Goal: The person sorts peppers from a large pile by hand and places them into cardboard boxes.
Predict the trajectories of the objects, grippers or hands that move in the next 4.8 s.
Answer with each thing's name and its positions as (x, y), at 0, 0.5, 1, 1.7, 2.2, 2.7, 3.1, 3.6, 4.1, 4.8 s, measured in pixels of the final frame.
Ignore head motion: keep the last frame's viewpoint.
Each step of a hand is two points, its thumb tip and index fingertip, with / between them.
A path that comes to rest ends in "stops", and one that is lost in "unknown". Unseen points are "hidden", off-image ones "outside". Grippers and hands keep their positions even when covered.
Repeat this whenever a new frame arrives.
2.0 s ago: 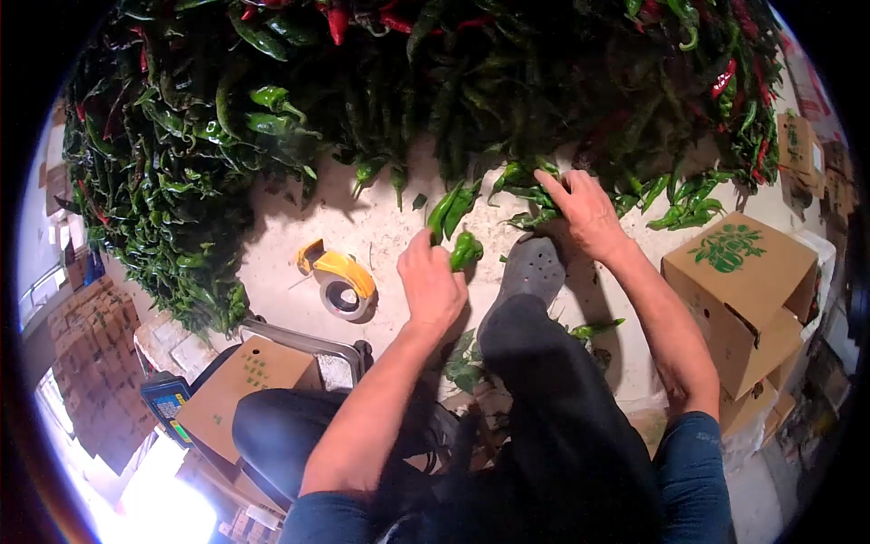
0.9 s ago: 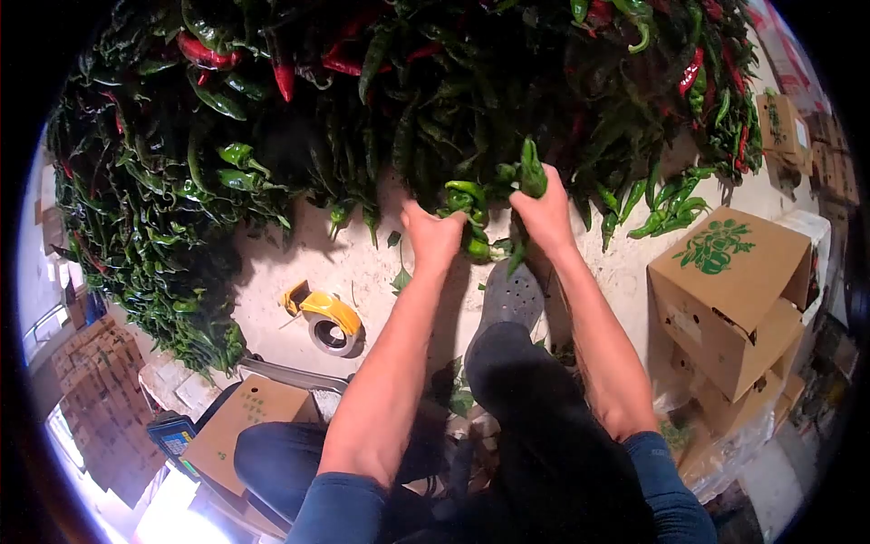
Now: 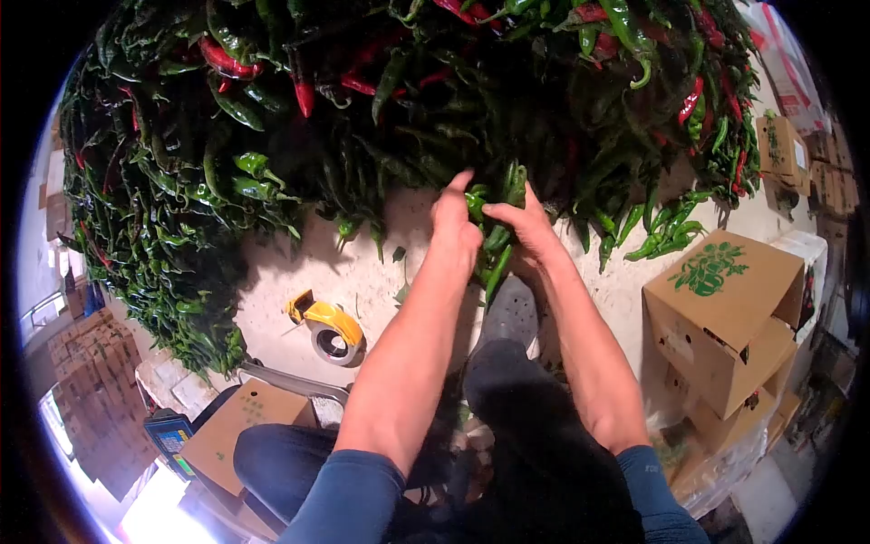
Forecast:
bunch of green peppers: (495, 224) (499, 266) (481, 272) (91, 480) (221, 539) (232, 517) hidden hidden hidden hidden
bunch of green peppers: hidden hidden hidden hidden hidden (345, 398) (423, 288) (524, 273) (523, 268) (534, 244)
left hand: (468, 170)/(475, 172) (480, 260)/(465, 232) (429, 271)/(427, 244) unknown
right hand: (489, 213)/(504, 171) (506, 303)/(530, 237) (496, 303)/(524, 253) unknown

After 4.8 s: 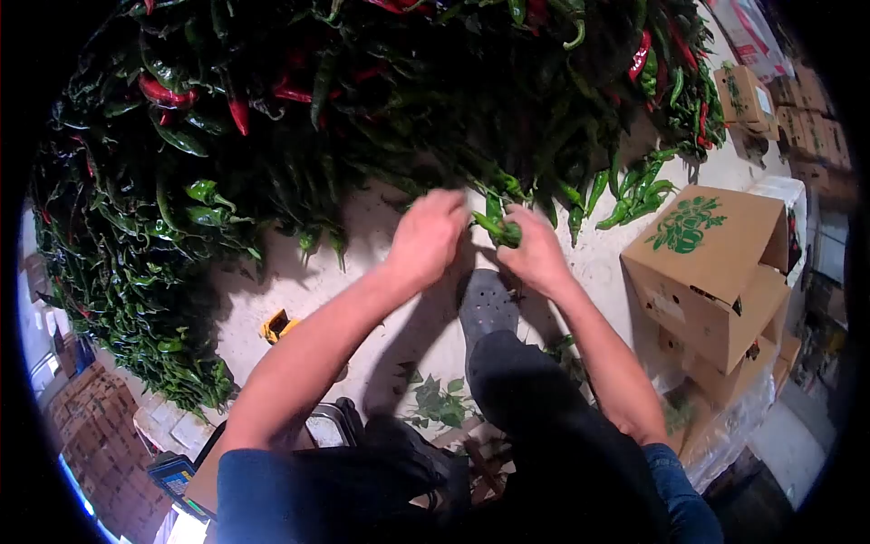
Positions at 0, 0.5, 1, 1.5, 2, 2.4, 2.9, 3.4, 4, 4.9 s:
bunch of green peppers: (498, 227) (484, 247) (512, 262) (509, 259) (443, 219) (452, 256) (512, 183) (499, 134) (415, 152) (419, 221)
left hand: (456, 233)/(460, 222) (455, 174)/(460, 148) (442, 243)/(450, 216) (418, 347)/(422, 332) (398, 211)/(412, 174) (411, 246)/(413, 232) (447, 199)/(443, 201) (418, 151)/(429, 147) (393, 143)/(403, 129) (415, 236)/(439, 221)
right hand: (505, 249)/(509, 224) (496, 261)/(502, 228) (518, 276)/(525, 249) (523, 277)/(529, 251) (478, 231)/(466, 205) (492, 255)/(468, 226) (505, 196)/(496, 177) (484, 145)/(492, 129) (424, 103)/(431, 60) (451, 227)/(434, 175)

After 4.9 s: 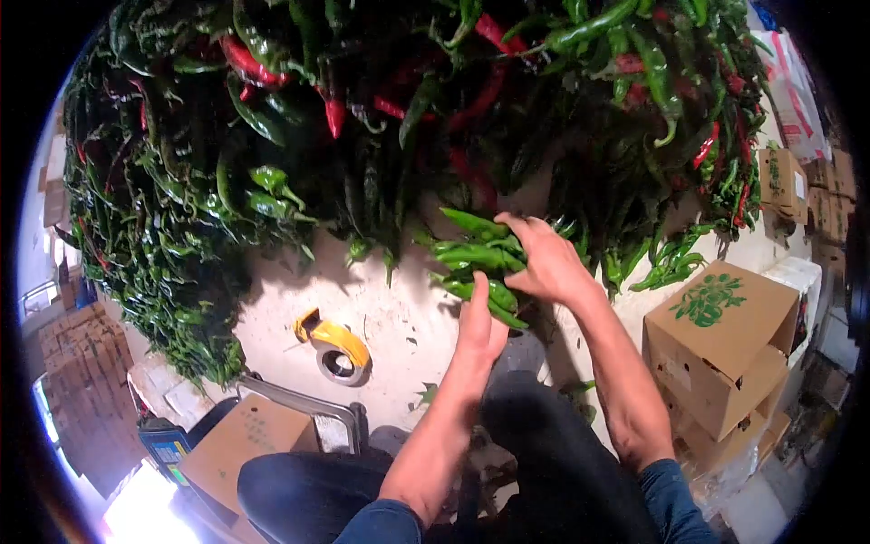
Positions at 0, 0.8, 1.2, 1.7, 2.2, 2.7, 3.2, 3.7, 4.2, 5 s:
bunch of green peppers: (481, 258) (501, 320) (489, 323) (489, 333) (498, 386) hidden (242, 543) hidden hidden hidden
bunch of green peppers: hidden hidden hidden (493, 279) (493, 279) (493, 279) (493, 279) (493, 279) (462, 267) (508, 285)
left hand: (474, 271)/(496, 260) (490, 328)/(491, 325) (464, 296)/(492, 294) (499, 326)/(502, 328) (468, 408)/(476, 351) unknown
right hand: (512, 272)/(507, 219) (551, 313)/(548, 279) (532, 324)/(511, 288) (574, 284)/(577, 244) (499, 431)/(481, 357) unknown

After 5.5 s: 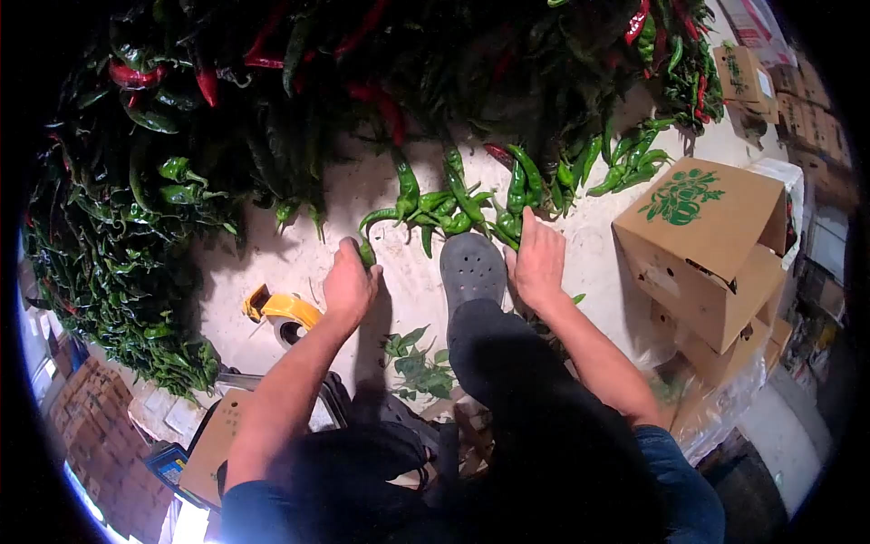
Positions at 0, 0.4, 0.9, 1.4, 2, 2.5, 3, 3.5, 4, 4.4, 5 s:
bunch of green peppers: (449, 211) (549, 198) (493, 163) (560, 222) (536, 219) (430, 188) (455, 232) (441, 226) (443, 199) hidden (257, 523)
left hand: (379, 269)/(350, 245) (357, 247)/(345, 241) (400, 188)/(388, 187) (425, 182)/(394, 176) (418, 237)/(406, 235) (402, 238)/(392, 223) (437, 245)/(441, 241) (424, 220)/(398, 217) (389, 198)/(391, 186) unknown
right hand: (512, 254)/(529, 211) (536, 210)/(556, 200) (497, 179)/(521, 155) (545, 240)/(551, 216) (518, 240)/(520, 213) (449, 178)/(452, 155) (478, 215)/(467, 194) (456, 235)/(427, 194) (432, 216)/(413, 166) unknown

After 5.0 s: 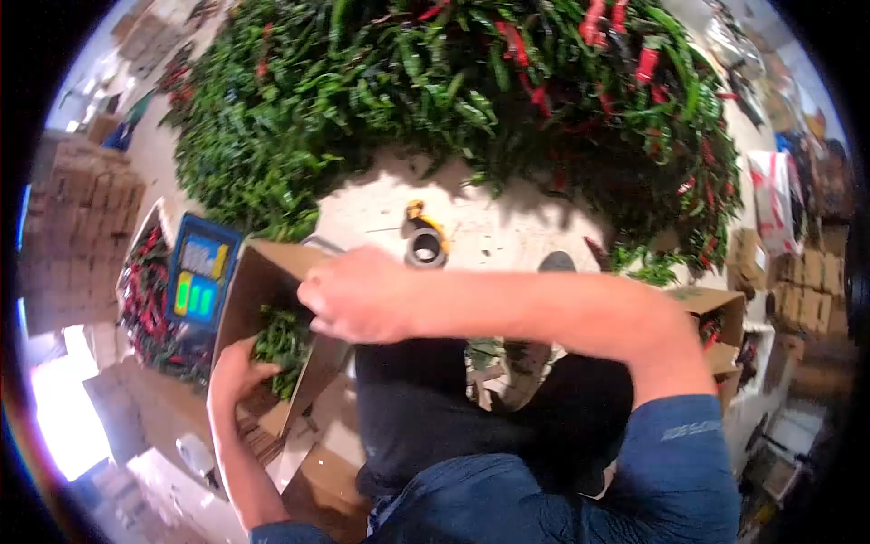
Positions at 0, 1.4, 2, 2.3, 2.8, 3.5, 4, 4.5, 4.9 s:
bunch of red peppers: hidden (550, 230) (560, 219) (574, 245) (592, 247) (584, 223) (554, 141) (579, 181) (607, 206)
left hand: (272, 366)/(265, 337) (509, 214)/(513, 189) (493, 207)/(495, 211) (509, 207)/(503, 201) (520, 202)/(522, 202) (570, 179)/(563, 183) (543, 154)/(530, 153) (543, 159)/(533, 159) (560, 179)/(552, 186)
right hand: (329, 322)/(342, 296) (562, 217)/(561, 208) (554, 228)/(560, 223) (578, 252)/(583, 246) (597, 251)/(601, 246) (573, 222)/(576, 217) (567, 150)/(566, 148) (577, 187)/(577, 182) (601, 203)/(602, 197)

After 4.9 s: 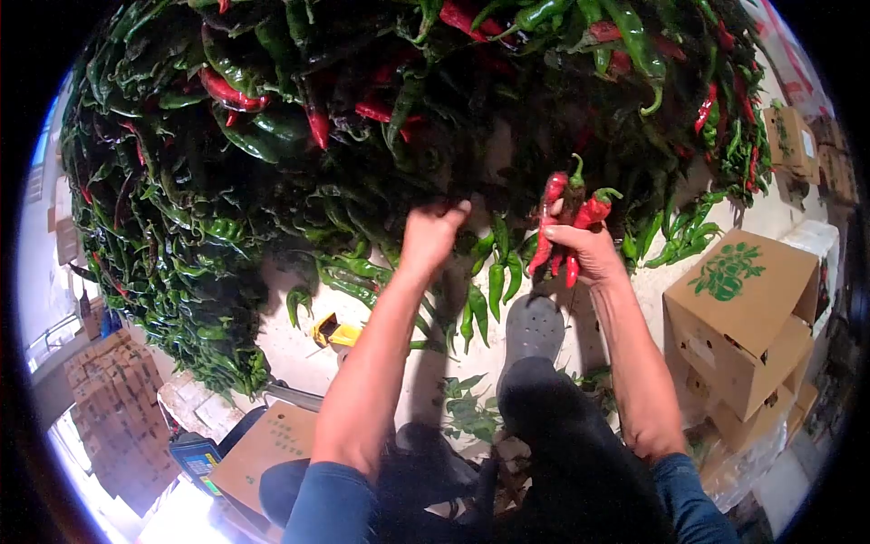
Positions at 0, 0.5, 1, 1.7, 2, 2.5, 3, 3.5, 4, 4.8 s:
bunch of red peppers: (568, 224) (578, 227) (610, 254) (581, 286) (517, 243) (515, 289) (526, 304) (538, 320) (672, 279) (653, 322)
bunch of dark green and red peppers: hidden hidden hidden hidden hidden (475, 173) (578, 127) (539, 171) (608, 219) (603, 298)
left hand: (467, 210)/(463, 220) (559, 270)/(534, 259) (494, 106)/(467, 97) (503, 120)/(472, 113) (513, 134)/(491, 131) (501, 210)/(496, 201) (591, 163)/(579, 156) (548, 209)/(531, 201) (620, 232)/(615, 228) (626, 328)/(616, 298)
right hand: (553, 229)/(555, 206) (563, 236)/(547, 213) (596, 271)/(586, 242) (568, 302)/(563, 274) (535, 248)/(530, 226) (540, 291)/(532, 276) (502, 303)/(496, 293) (554, 322)/(542, 306) (656, 280)/(658, 261) (648, 309)/(637, 285)

